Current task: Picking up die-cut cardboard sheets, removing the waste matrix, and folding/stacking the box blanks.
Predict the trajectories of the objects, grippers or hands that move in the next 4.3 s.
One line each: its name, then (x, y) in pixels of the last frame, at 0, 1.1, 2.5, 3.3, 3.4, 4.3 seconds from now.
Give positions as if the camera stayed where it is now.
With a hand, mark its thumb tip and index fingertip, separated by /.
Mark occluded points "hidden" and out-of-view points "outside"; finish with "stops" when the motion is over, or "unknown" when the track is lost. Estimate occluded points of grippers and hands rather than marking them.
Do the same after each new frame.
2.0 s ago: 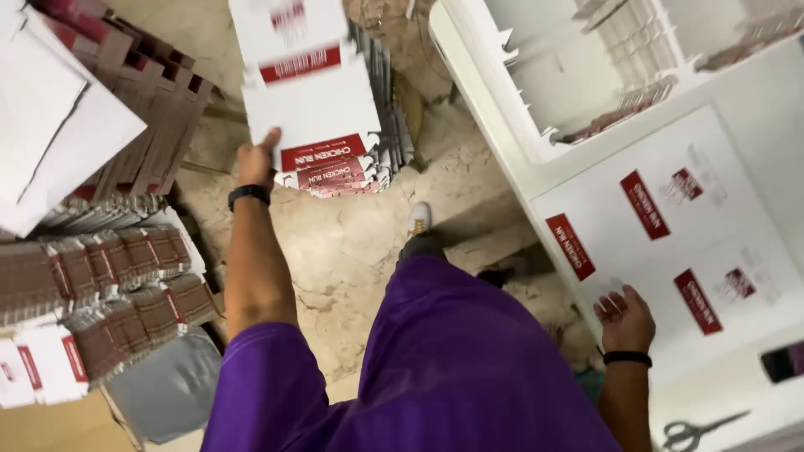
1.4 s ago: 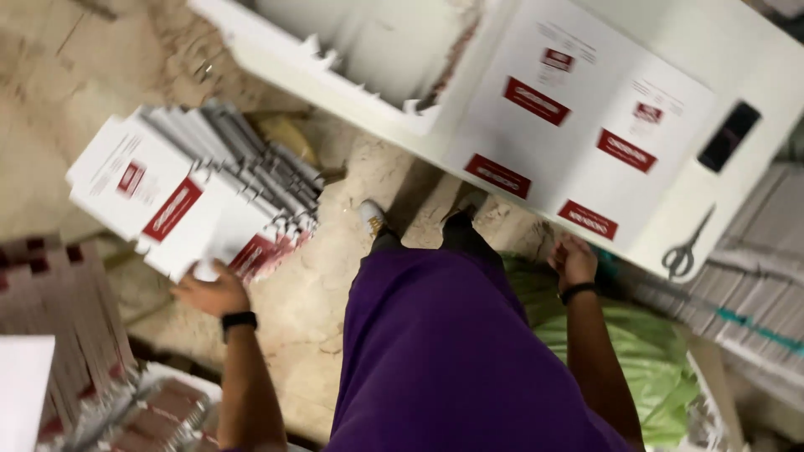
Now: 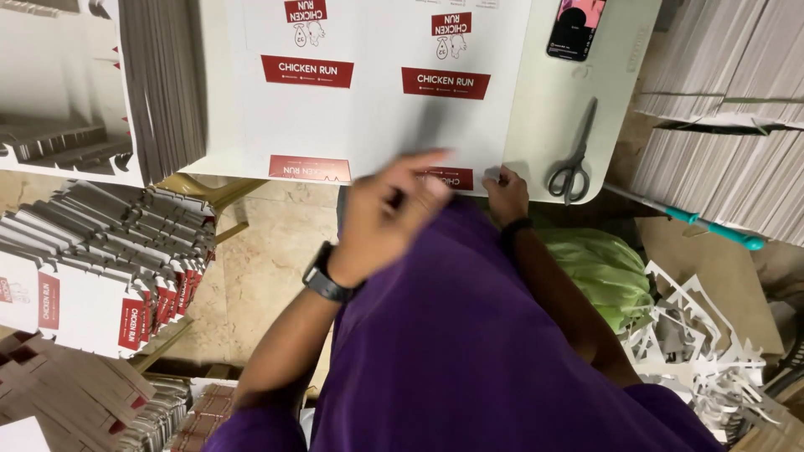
stack of large die-cut Chicken Run sheets: (377, 78) (370, 69) (378, 76) (370, 100) (371, 97) (371, 75)
left hand: (442, 184)/(432, 201) (361, 188)/(361, 185) (353, 181)/(357, 183) (340, 181)/(347, 185) (345, 182)/(349, 185) (360, 163)/(369, 176)
right hand: (479, 178)/(497, 169) (471, 161)/(493, 158) (471, 147)/(482, 157) (465, 176)/(469, 181) (466, 173)/(469, 176) (473, 155)/(482, 155)

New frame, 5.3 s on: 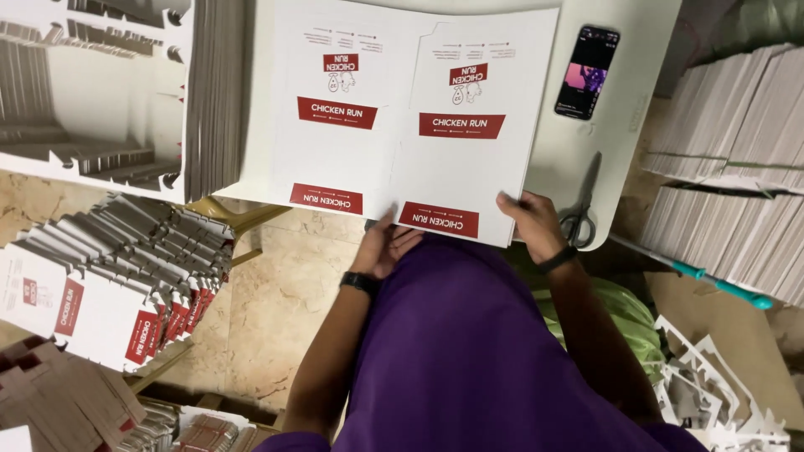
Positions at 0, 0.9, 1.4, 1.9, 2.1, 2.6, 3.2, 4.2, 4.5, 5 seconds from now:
stack of large die-cut Chicken Run sheets: (402, 121) (406, 126) (540, 211) (440, 175) (425, 184) (396, 172) (432, 185) (382, 132) (381, 138) (390, 140)
left hand: (394, 209)/(403, 221) (312, 174)/(318, 177) (405, 141)/(433, 117) (253, 140)/(236, 119) (250, 159)/(233, 134) (247, 158)/(217, 124) (271, 178)/(255, 166) (414, 229)/(411, 235) (415, 225)/(410, 227) (414, 222)/(411, 232)
right hand: (493, 193)/(496, 198) (517, 173)/(527, 155) unknown

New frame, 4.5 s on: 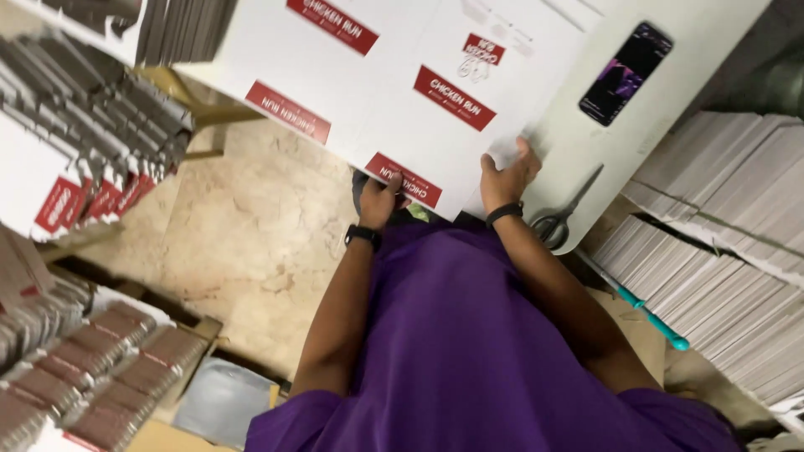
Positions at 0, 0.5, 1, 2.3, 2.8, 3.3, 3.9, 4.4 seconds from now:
left hand: (399, 175)/(393, 175) (398, 171)/(391, 181) (390, 182)/(394, 193) (432, 205)/(481, 168) (423, 194)/(486, 158) (424, 195)/(483, 158) (431, 189)/(481, 152) (430, 184)/(479, 150)
right hand: (479, 159)/(511, 141) (408, 185)/(411, 109) (416, 177)/(414, 108) (454, 213)/(434, 213) (451, 218)/(426, 230) (446, 213)/(414, 221) (436, 196)/(417, 212) (440, 193)/(424, 220)

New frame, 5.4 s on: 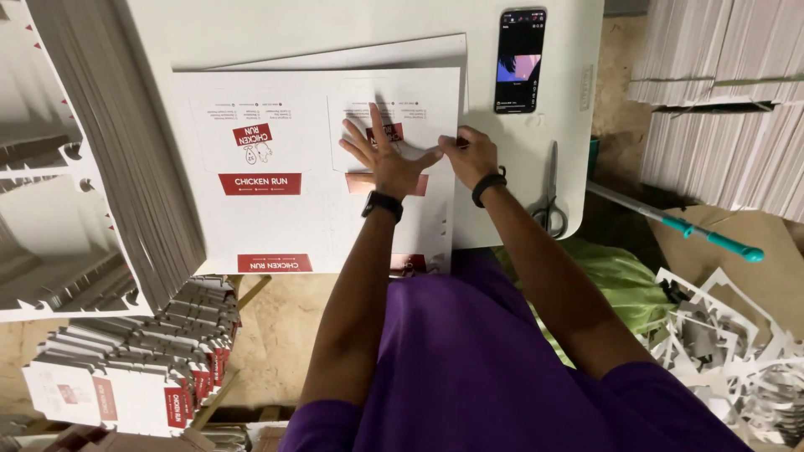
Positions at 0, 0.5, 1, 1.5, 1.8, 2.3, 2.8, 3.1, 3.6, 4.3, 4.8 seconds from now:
stack of large die-cut Chicken Run sheets: (324, 176) (328, 164) (323, 162) (323, 158) (323, 165) (323, 162) (327, 166) (323, 160) (301, 165) (309, 172) (295, 177)
left hand: (436, 156)/(372, 105) (436, 150)/(378, 103) (436, 135)/(379, 102) (436, 152)/(380, 103) (435, 157)/(381, 103) (440, 179)/(392, 110) (440, 177)/(394, 117) (443, 177)/(391, 109) (384, 156)/(351, 111) (335, 90)/(325, 67) (324, 105)/(315, 101)
right hand: (444, 137)/(450, 143) (433, 149)/(458, 167) (425, 101)/(446, 107) (442, 111)/(437, 118) (442, 124)/(430, 132) (462, 105)/(434, 121) (453, 123)/(442, 150) (453, 115)/(438, 140) (421, 118)/(413, 130) (444, 148)/(479, 135) (333, 175)/(352, 192)

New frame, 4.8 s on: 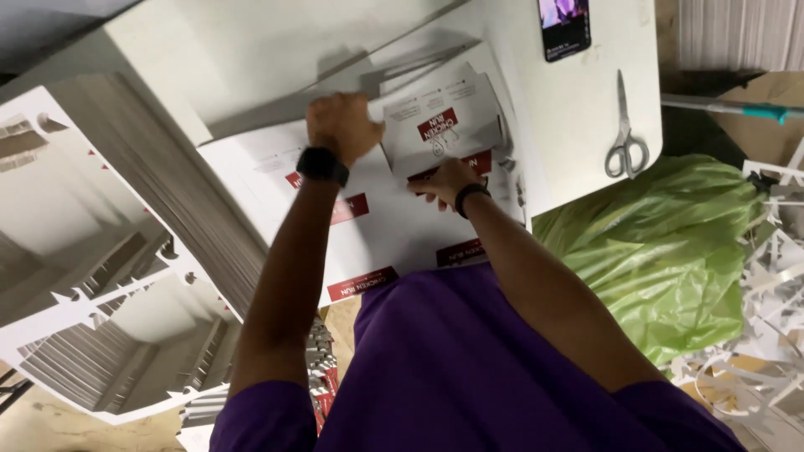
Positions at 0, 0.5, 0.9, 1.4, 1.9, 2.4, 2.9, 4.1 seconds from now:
stack of large die-cut Chicken Run sheets: (371, 201) (332, 211) (358, 236) (373, 195) (374, 195) (380, 207) stops
left hand: (376, 120)/(364, 118) (389, 219)/(383, 234) (398, 209)/(384, 214) (407, 272)/(403, 275) (403, 273)/(405, 276) (430, 276)/(442, 292) (457, 252)/(454, 253) (428, 265)/(438, 269)
right hand: (406, 186)/(428, 196) (430, 199)/(441, 200) (408, 191)/(428, 205) (410, 191)/(428, 198) (438, 247)/(455, 251) (437, 266)/(457, 262) (448, 268)/(471, 259) (445, 275)/(470, 265)

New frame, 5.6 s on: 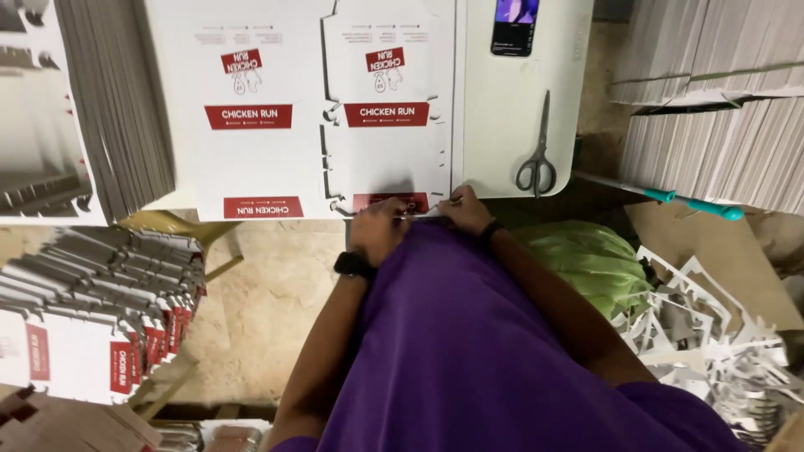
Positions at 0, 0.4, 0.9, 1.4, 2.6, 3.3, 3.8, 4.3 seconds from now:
stack of large die-cut Chicken Run sheets: (295, 116) (308, 114) (295, 115) (272, 112) (372, 23) stops
bunch of white and red Chicken Run box blanks: (387, 114) (387, 114) (388, 117) (418, 107) (316, 214) outside (94, 304) (41, 374)
left hand: (409, 218)/(404, 209) (428, 214)/(456, 185) (355, 218)/(358, 157) (345, 202)/(334, 135) (258, 339)/(238, 320) outside (86, 359)/(99, 363) (55, 414)/(26, 433)
right hand: (435, 203)/(451, 198) (439, 208)/(451, 201) (436, 196)/(455, 199) (471, 167)/(476, 181) (485, 240)/(476, 255) (280, 251)/(281, 240) unknown

